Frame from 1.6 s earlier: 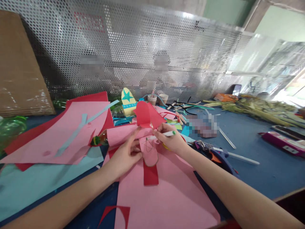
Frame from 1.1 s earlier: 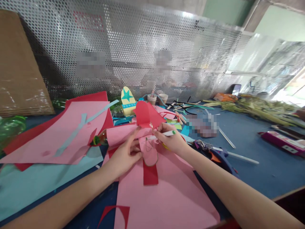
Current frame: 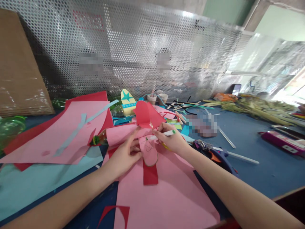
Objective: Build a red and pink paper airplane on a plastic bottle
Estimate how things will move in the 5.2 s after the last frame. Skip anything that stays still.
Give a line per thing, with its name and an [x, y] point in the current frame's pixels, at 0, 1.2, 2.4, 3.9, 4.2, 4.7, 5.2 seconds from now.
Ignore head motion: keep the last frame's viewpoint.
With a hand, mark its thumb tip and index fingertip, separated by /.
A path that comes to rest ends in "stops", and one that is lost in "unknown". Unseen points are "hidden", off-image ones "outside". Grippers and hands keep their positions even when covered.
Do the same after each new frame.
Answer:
right hand: [153, 132]/[160, 134] [154, 133]/[160, 135] [153, 132]/[160, 135] [149, 136]/[156, 138] stops

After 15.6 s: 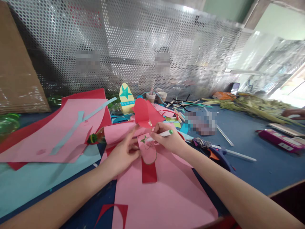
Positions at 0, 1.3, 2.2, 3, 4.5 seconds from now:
right hand: [151, 135]/[157, 137] [155, 129]/[161, 132] stops

